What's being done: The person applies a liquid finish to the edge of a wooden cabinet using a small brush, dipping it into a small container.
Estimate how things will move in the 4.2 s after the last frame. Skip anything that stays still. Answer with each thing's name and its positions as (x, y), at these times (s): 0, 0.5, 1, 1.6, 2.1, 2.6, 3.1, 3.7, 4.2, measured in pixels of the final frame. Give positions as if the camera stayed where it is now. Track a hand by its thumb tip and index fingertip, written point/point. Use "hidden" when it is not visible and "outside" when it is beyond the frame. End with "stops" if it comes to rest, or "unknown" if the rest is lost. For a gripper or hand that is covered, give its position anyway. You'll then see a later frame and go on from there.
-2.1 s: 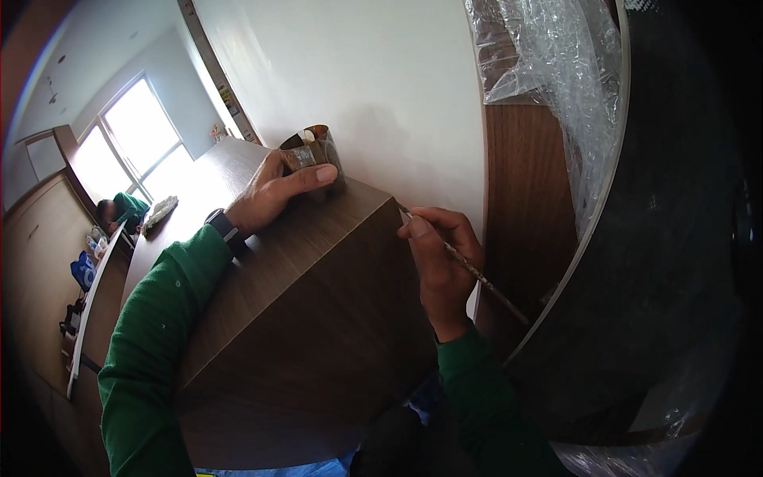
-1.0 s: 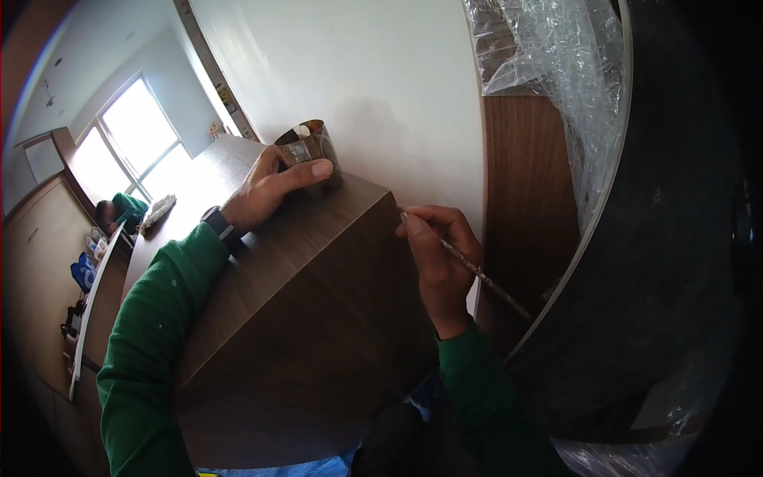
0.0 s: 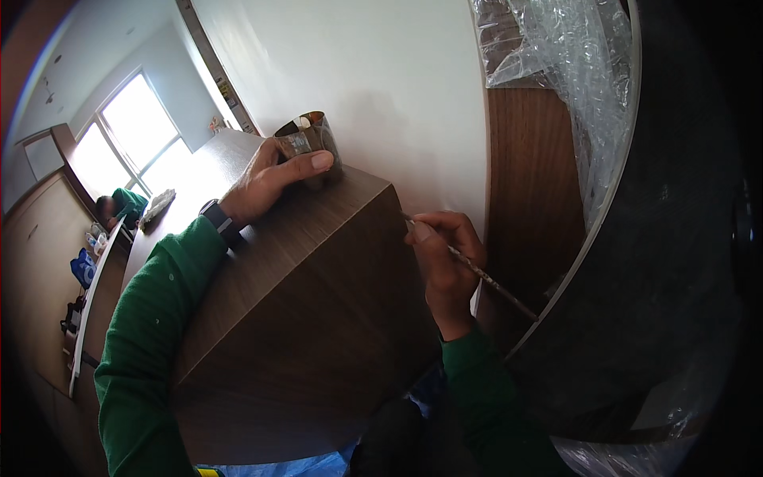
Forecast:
small brown-stained container: (309, 148) (306, 148) (308, 146) (308, 147) (304, 147) (303, 146) (304, 144) (308, 146) (197, 456)
thin wooden-handled paintbrush: (470, 264) (459, 261) (466, 262) (472, 267) (461, 271) (461, 270) (451, 327) (466, 435) (496, 459)
left hand: (324, 155)/(318, 149) (321, 153)/(311, 146) (315, 157)/(305, 139) (323, 154)/(311, 142) (318, 153)/(309, 144) (318, 152)/(306, 144) (315, 152)/(296, 141) (323, 139)/(330, 146) outside/(214, 431)
right hand: (420, 228)/(419, 220) (414, 226)/(412, 218) (425, 228)/(423, 220) (427, 232)/(424, 224) (425, 231)/(421, 226) (426, 232)/(420, 227) (420, 305)/(424, 294) (438, 423)/(443, 415) (460, 446)/(468, 442)

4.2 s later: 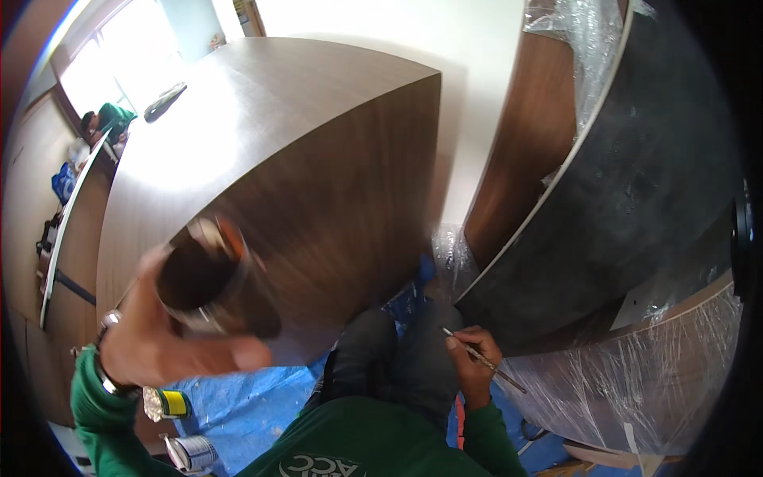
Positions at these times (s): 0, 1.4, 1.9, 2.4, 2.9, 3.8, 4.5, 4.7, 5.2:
small brown-stained container: (217, 281) (343, 324) (324, 322) (224, 322) (204, 341) (203, 335) stops
thin wooden-handled paintbrush: (483, 359) (422, 361) (446, 355) (480, 266) (475, 197) (464, 167) stops
left hand: (261, 368)/(244, 251) (350, 343)/(346, 294) (331, 337)/(323, 288) (272, 351)/(218, 279) (233, 361)/(204, 299) (168, 328)/(191, 338) (176, 329)/(197, 333) (166, 324)/(186, 331) (164, 333)/(190, 323)
right hand: (450, 341)/(457, 338) (374, 347)/(381, 343) (398, 344)/(405, 343) (461, 249)/(459, 236) (458, 170)/(456, 161) (448, 138)/(446, 131) stops

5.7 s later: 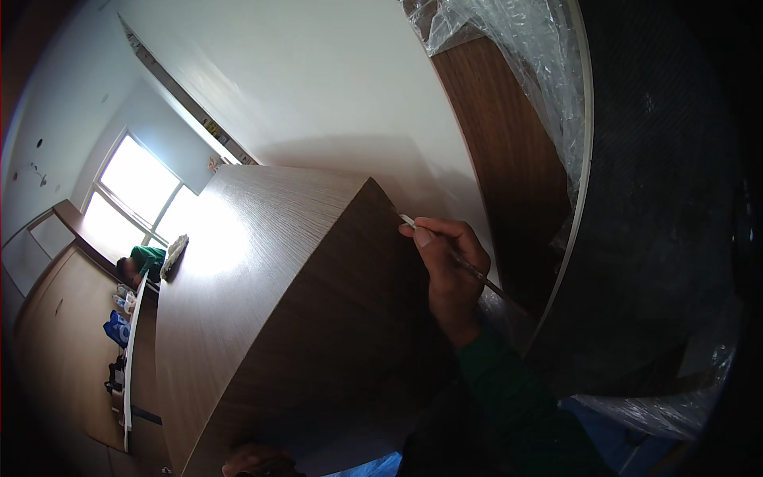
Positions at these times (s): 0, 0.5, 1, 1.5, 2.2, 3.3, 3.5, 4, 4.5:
thin wooden-handled paintbrush: (459, 260) (459, 261) (453, 248) (472, 268) (408, 263) (477, 278) (472, 274) (468, 269) (468, 267)
left hand: (231, 466)/(253, 471) (230, 456)/(243, 469) (242, 473)/(260, 467) (248, 459)/(255, 466) (279, 475)/(255, 448) outside/(261, 455) outside/(250, 457) outside/(263, 456) outside/(273, 455)
right hand: (425, 233)/(421, 223) (425, 233)/(420, 226) (419, 218)/(415, 202) (431, 225)/(425, 223) (425, 253)/(407, 200) (436, 255)/(434, 242) (427, 242)/(425, 230) (419, 238)/(420, 229) (421, 238)/(419, 229)

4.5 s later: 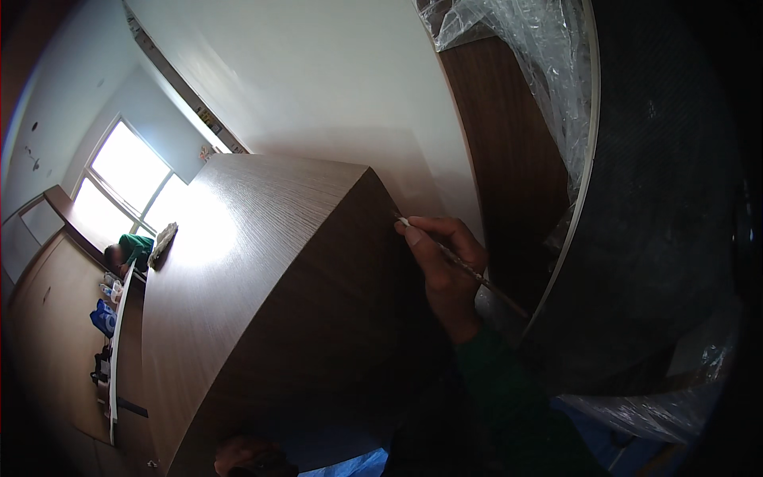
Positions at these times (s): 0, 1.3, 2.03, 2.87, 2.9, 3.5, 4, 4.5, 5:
left hand: (289, 475)/(261, 449) (290, 472)/(274, 454) (286, 471)/(276, 458) (280, 468)/(274, 460) (279, 468)/(274, 460) (272, 467)/(270, 461) (273, 467)/(269, 461) stops

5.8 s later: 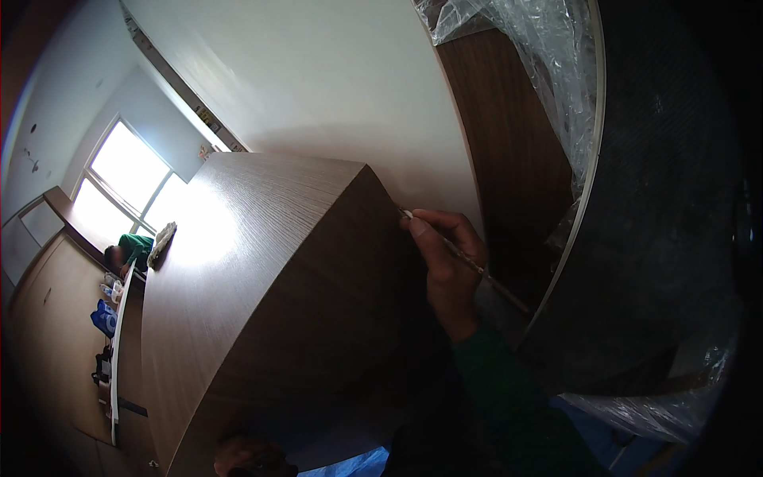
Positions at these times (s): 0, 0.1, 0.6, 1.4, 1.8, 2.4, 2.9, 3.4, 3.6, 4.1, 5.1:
small brown-stained container: (263, 465) (263, 465) (264, 465) (264, 465) (264, 465) (263, 465) (263, 465) (268, 463) (266, 465) (273, 475) (279, 473)
thin wooden-handled paintbrush: (464, 256) (464, 256) (466, 257) (467, 259) (467, 261) (465, 262) (468, 266) (468, 257) (469, 254) (471, 291) (471, 447)
left hand: (269, 469)/(261, 456) (269, 470)/(260, 456) (269, 470)/(258, 455) (268, 472)/(254, 453) (268, 473)/(252, 453) (268, 475)/(249, 452) (268, 476)/(245, 450) (279, 476)/(248, 449) outside/(243, 455) outside/(254, 451) outside/(258, 434)

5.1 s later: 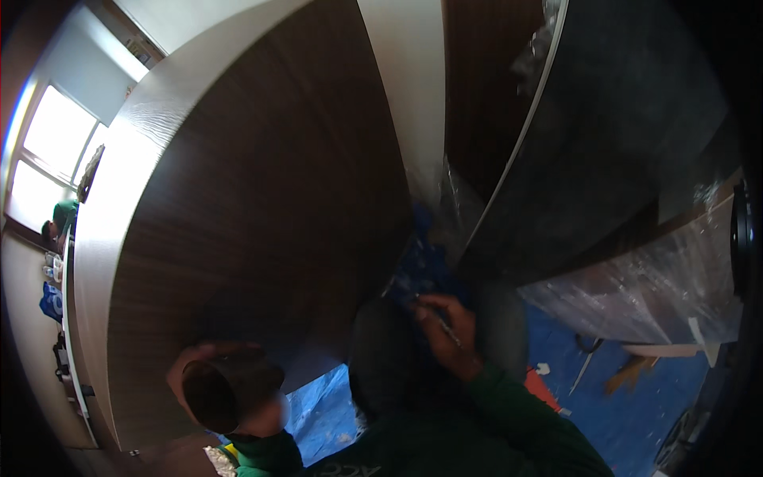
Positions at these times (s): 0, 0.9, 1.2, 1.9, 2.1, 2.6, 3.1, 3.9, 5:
small brown-stained container: (232, 389) (292, 336) (291, 336) (282, 363) (284, 372) (262, 391) (272, 376) (276, 366) (24, 263)
thin wooden-handled paintbrush: (447, 329) (436, 332) (448, 300) (411, 334) (398, 333) (297, 424) (358, 430) (365, 395) (488, 203)
left hand: (282, 407)/(197, 340) (329, 341)/(270, 309) (334, 353)/(272, 314) (310, 378)/(264, 343) (312, 385)/(265, 350) (297, 405)/(232, 362) (297, 382)/(248, 357) (294, 372)/(256, 346) unknown
right hand: (422, 313)/(423, 301) (406, 317)/(406, 309) (413, 291)/(416, 280) (374, 323)/(369, 302) (360, 325)/(360, 304) (269, 408)/(262, 390) (322, 420)/(317, 412) (308, 389)/(313, 383) (427, 170)/(415, 153)

